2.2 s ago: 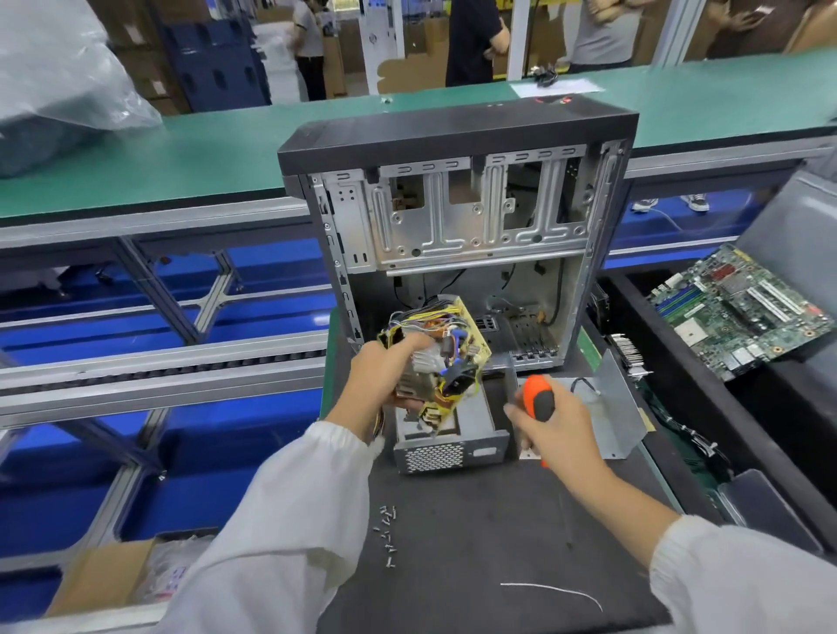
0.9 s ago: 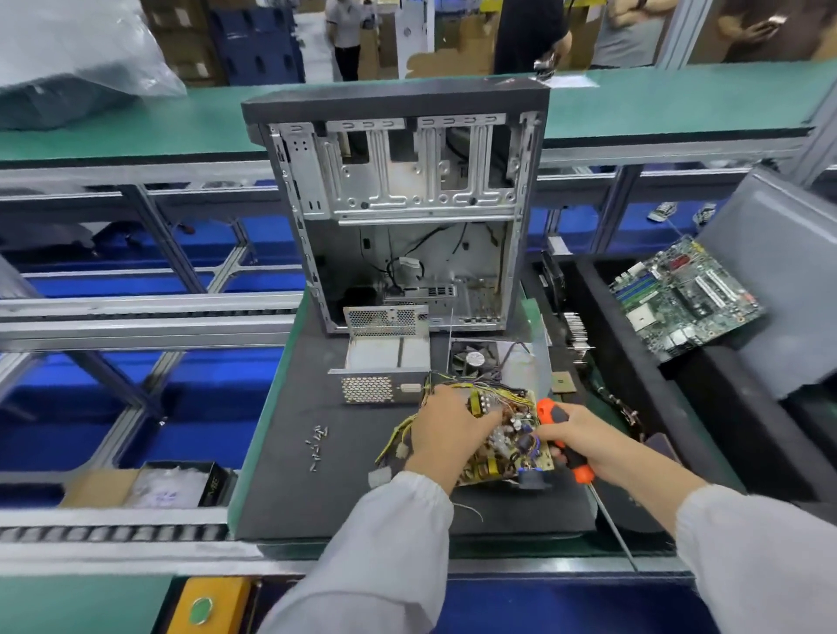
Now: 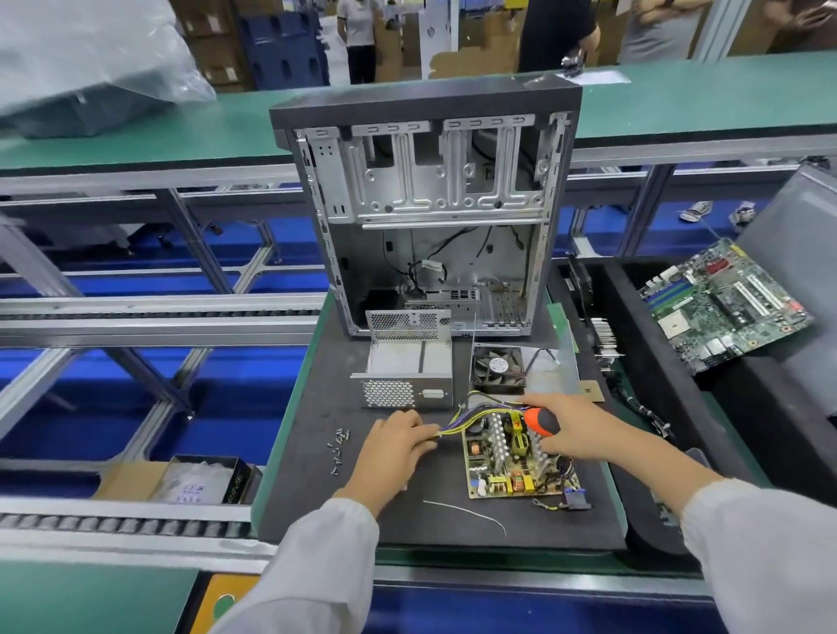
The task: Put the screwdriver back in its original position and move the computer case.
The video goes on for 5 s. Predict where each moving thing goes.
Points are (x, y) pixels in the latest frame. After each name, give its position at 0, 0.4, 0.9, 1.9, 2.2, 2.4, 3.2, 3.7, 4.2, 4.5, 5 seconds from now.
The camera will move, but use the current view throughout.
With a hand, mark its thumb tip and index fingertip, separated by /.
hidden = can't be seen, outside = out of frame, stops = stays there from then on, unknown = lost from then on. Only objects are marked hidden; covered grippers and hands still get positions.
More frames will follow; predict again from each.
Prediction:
orange and black screwdriver: (544, 424) (578, 369) (572, 354) (205, 582) outside outside (224, 619) (279, 517) (489, 423) (531, 394) (557, 363)
left hand: (435, 434)/(441, 423) (446, 434)/(446, 405) (454, 449)/(450, 428) (173, 574)/(185, 573) (178, 608)/(178, 599) (201, 608)/(204, 603) (189, 565)/(182, 598) (266, 468)/(261, 506) (458, 384)/(465, 422) (510, 357)/(519, 396) (505, 331)/(532, 354)
right hand: (540, 441)/(512, 397) (570, 377)/(584, 378) (560, 363)/(573, 352) (204, 599)/(198, 579) outside/(217, 599) outside/(214, 595) (221, 629)/(224, 603) (264, 525)/(265, 496) (467, 416)/(465, 417) (512, 390)/(501, 366) (540, 359)/(522, 327)

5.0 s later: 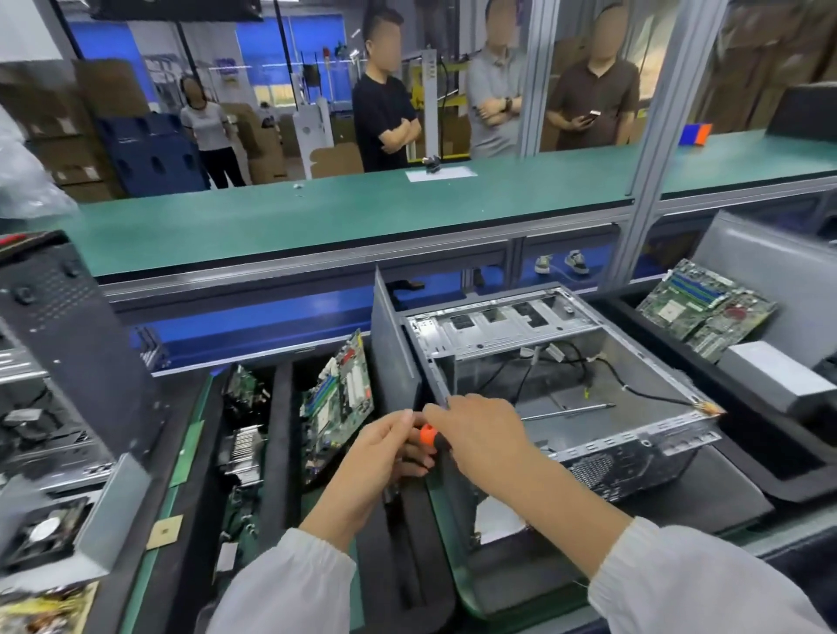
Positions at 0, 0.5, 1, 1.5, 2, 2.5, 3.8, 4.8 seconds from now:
orange and black screwdriver: (464, 429) (491, 414) (461, 402) (427, 409) (416, 379) (415, 365) (421, 319) (436, 385)
open computer case with orange connector: (549, 399) (549, 399) (549, 399) (549, 399) (310, 460) (325, 456) (300, 334) (322, 340)
left hand: (415, 411)/(441, 427) (393, 419)/(403, 409) (312, 420)/(320, 425) (235, 444)/(242, 454) (182, 436)/(166, 420) (197, 443)/(197, 436) (191, 372)/(156, 338) (213, 441)/(214, 418)
right hand: (450, 429)/(430, 402) (487, 414)/(458, 393) (450, 403)/(424, 376) (411, 410)/(403, 394) (402, 384)/(411, 362) (398, 386)/(408, 373) (398, 323)/(410, 273) (419, 383)/(427, 373)

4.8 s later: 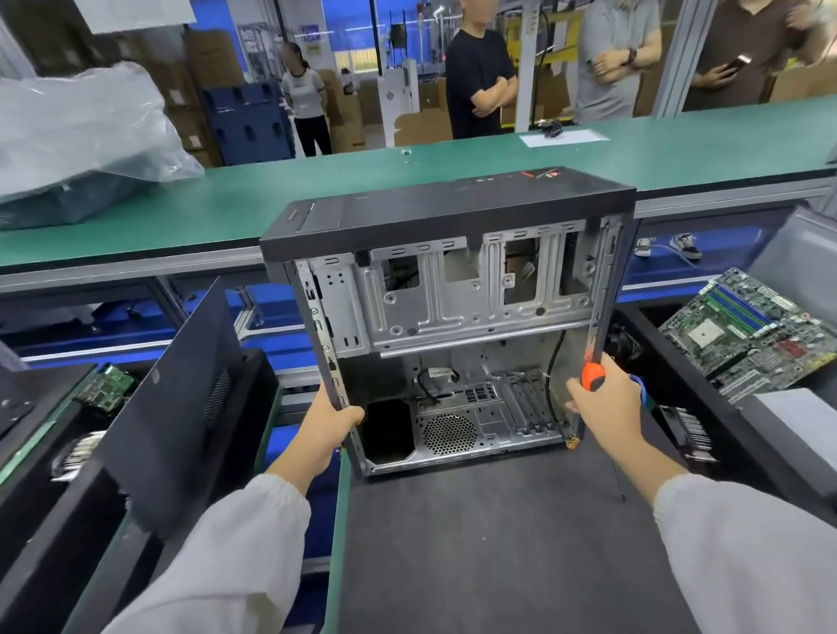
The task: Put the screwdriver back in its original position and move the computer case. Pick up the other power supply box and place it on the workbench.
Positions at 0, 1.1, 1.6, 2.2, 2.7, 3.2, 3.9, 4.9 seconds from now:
orange and black screwdriver: (595, 384) (594, 345) (601, 341) (593, 394) (672, 408) (757, 420) (709, 400) (398, 435)
open computer case with orange connector: (458, 320) (470, 285) (468, 288) (464, 288) (477, 283) stops
gray power supply box with cables: (800, 431) (800, 431) (800, 431) (800, 431) (800, 431) (777, 438) (807, 382) (478, 452)
left hand: (354, 417)/(353, 392) (381, 363)/(376, 347) (387, 361)/(371, 340) (420, 408)/(396, 408) (691, 419)/(677, 408) (789, 423)/(790, 420) (742, 402)/(735, 391) (428, 427)/(429, 421)
right hand: (574, 380)/(582, 370) (574, 341)/(579, 331) (579, 319)/(607, 299) (561, 372)/(575, 388) (662, 374)/(661, 385) (795, 448)/outside outside (473, 453)/(492, 403)

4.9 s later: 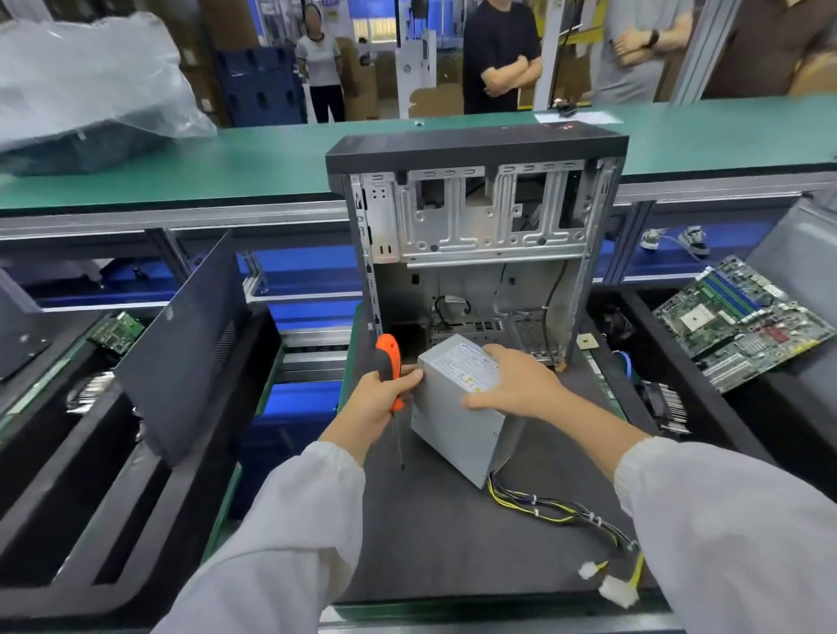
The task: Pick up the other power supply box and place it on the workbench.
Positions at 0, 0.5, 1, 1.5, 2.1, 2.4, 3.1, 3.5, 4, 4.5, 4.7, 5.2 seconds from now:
orange and black screwdriver: (392, 383) (375, 393) (399, 374) (402, 365) (390, 400) (398, 402) (393, 359) (388, 362) (383, 371) (394, 364) (396, 377) (383, 396)
gray power supply box with cables: (467, 408) (464, 414) (469, 409) (473, 402) (485, 395) (485, 395) (465, 409) (464, 409) (441, 434) (456, 442) (451, 442) (446, 429)
left hand: (421, 377)/(423, 372) (403, 385)/(405, 383) (426, 364)/(424, 362) (428, 354)/(426, 359) (418, 391)/(413, 393) (428, 402)/(429, 402) (407, 383)/(401, 376) (401, 379)/(395, 382) (396, 392)/(381, 397) (413, 377)/(402, 388) (415, 398)/(392, 404) (402, 419)/(377, 421)
right hand: (461, 401)/(482, 359) (451, 382)/(475, 346) (465, 408)/(478, 365) (476, 388)/(483, 357) (509, 316)/(502, 335) (490, 347)/(493, 355) (490, 372)/(477, 403) (485, 367)/(480, 398) (412, 426)/(460, 366) (483, 476)/(421, 394) (492, 445)/(414, 420) (481, 489)/(443, 399)

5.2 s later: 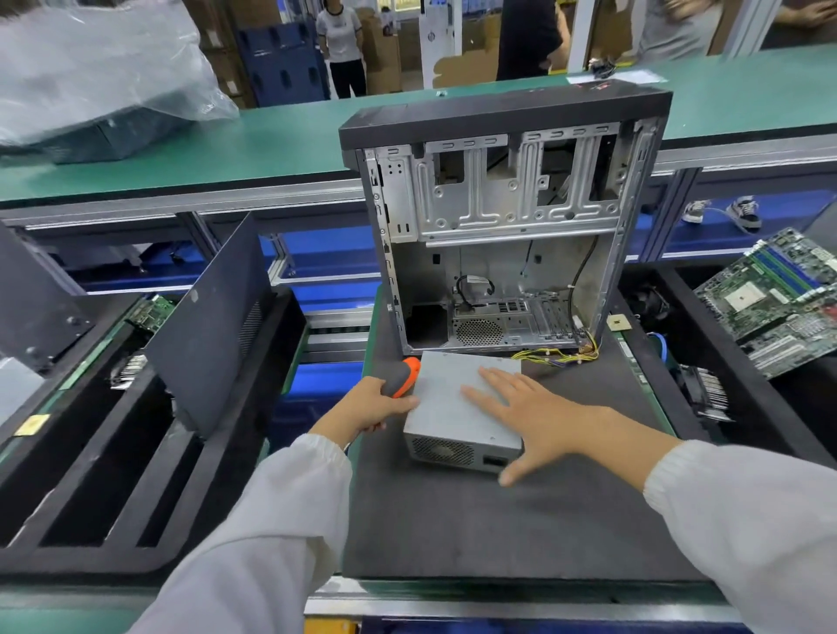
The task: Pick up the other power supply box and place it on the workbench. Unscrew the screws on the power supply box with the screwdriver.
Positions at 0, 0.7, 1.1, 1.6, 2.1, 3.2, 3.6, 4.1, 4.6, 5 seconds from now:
orange and black screwdriver: (402, 379) (446, 325) (462, 294) (458, 295) (453, 298) (443, 299) (458, 298) (445, 305) (449, 305) (441, 300)
gray power supply box with cables: (466, 412) (491, 421) stops
left hand: (421, 402)/(395, 404) (459, 352)/(462, 338) (427, 381)/(441, 367) (429, 381)/(450, 365) (428, 381)/(448, 365) (443, 346)/(459, 341) (444, 351)/(461, 353) (442, 341)/(460, 340) (446, 342)/(459, 343) (437, 341)/(451, 332)
right hand: (500, 473)/(462, 382) (435, 319)/(437, 314) (453, 272)/(467, 275) (444, 277)/(456, 270) (436, 282)/(449, 273) (417, 272)/(450, 274) (414, 273)/(463, 275) (432, 303)/(434, 288) (414, 278)/(449, 264) (437, 282)/(430, 274)

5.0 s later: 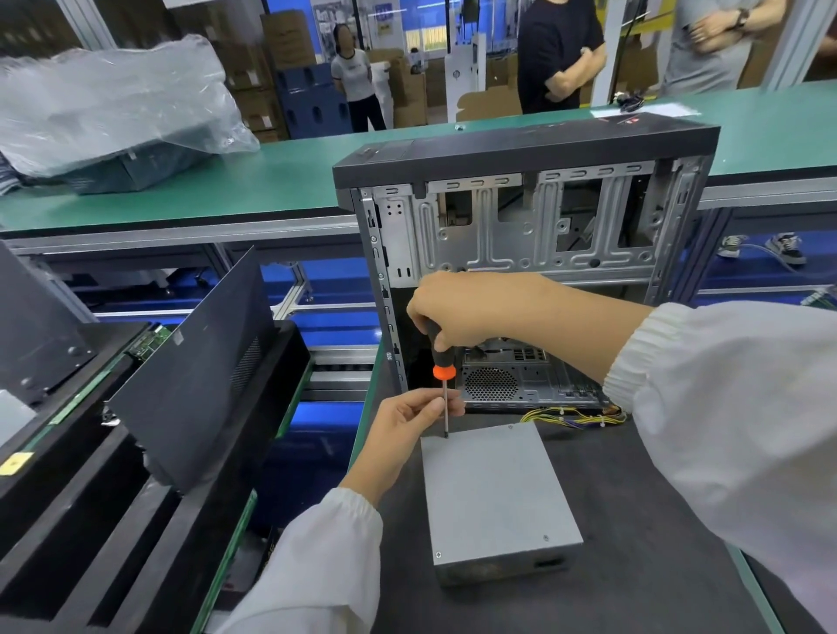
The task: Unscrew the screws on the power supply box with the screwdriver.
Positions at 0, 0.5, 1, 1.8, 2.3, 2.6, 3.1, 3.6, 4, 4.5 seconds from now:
left hand: (438, 401)/(455, 391) (453, 407)/(465, 400) (457, 403)/(457, 405) (457, 392)/(463, 400) (453, 384)/(463, 384) (458, 386)/(462, 382) (461, 394)/(456, 391) (444, 387)/(455, 380) (454, 395)/(463, 385) (455, 400)/(459, 389)
right hand: (438, 338)/(430, 328) (392, 329)/(459, 319) (404, 337)/(463, 305) (411, 329)/(459, 322) (397, 323)/(456, 309) (438, 335)/(432, 335) (400, 326)/(463, 326) (414, 360)/(416, 335) (438, 347)/(445, 338) (431, 338)/(458, 332)

